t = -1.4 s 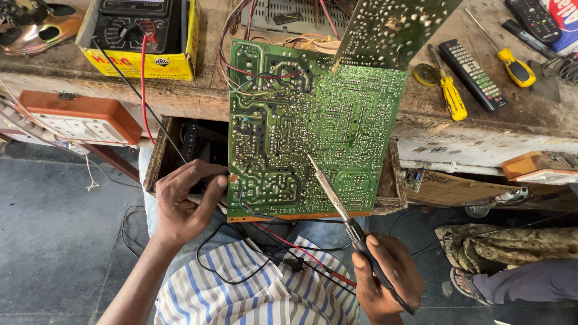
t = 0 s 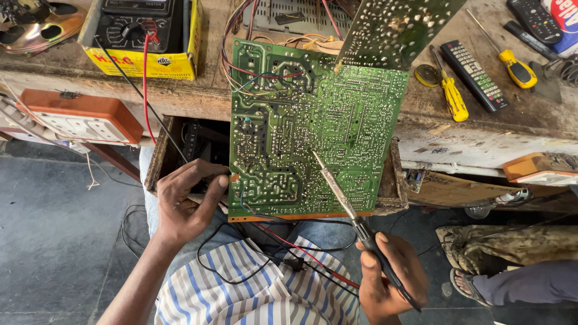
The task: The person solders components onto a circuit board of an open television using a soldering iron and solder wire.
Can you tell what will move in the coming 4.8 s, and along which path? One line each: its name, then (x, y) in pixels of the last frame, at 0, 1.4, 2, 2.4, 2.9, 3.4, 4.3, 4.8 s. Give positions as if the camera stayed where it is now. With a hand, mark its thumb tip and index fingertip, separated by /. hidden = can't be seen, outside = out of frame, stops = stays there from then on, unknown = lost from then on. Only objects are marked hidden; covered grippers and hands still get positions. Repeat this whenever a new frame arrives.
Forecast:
soldering iron with black handle: (360, 226) (366, 218) (368, 216) (373, 215) (378, 211) (366, 212) (365, 203) (369, 202)
right hand: (369, 250)/(380, 234) (375, 240)/(387, 222) (377, 238)/(388, 218) (383, 239)/(394, 220) (391, 235)/(400, 217) (375, 234)/(386, 216) (375, 226)/(383, 205) (378, 224)/(388, 203)

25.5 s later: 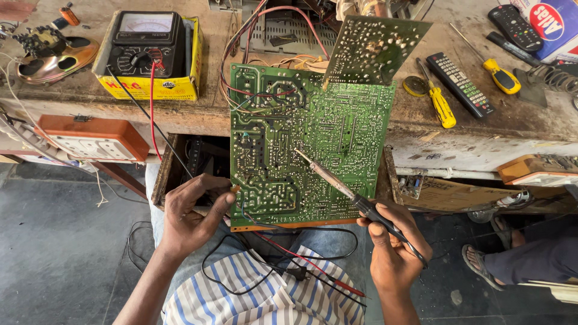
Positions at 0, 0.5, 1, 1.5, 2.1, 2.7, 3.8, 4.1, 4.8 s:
soldering iron with black handle: (360, 203) (362, 200) (359, 200) (357, 202) (358, 202) (367, 201) (372, 205) (373, 203) (358, 192)
right hand: (373, 225)/(381, 205) (374, 224)/(381, 203) (371, 223)/(378, 205) (369, 225)/(377, 208) (368, 224)/(376, 207) (376, 225)/(387, 206) (381, 226)/(389, 209) (382, 224)/(390, 206) (368, 214)/(376, 195)

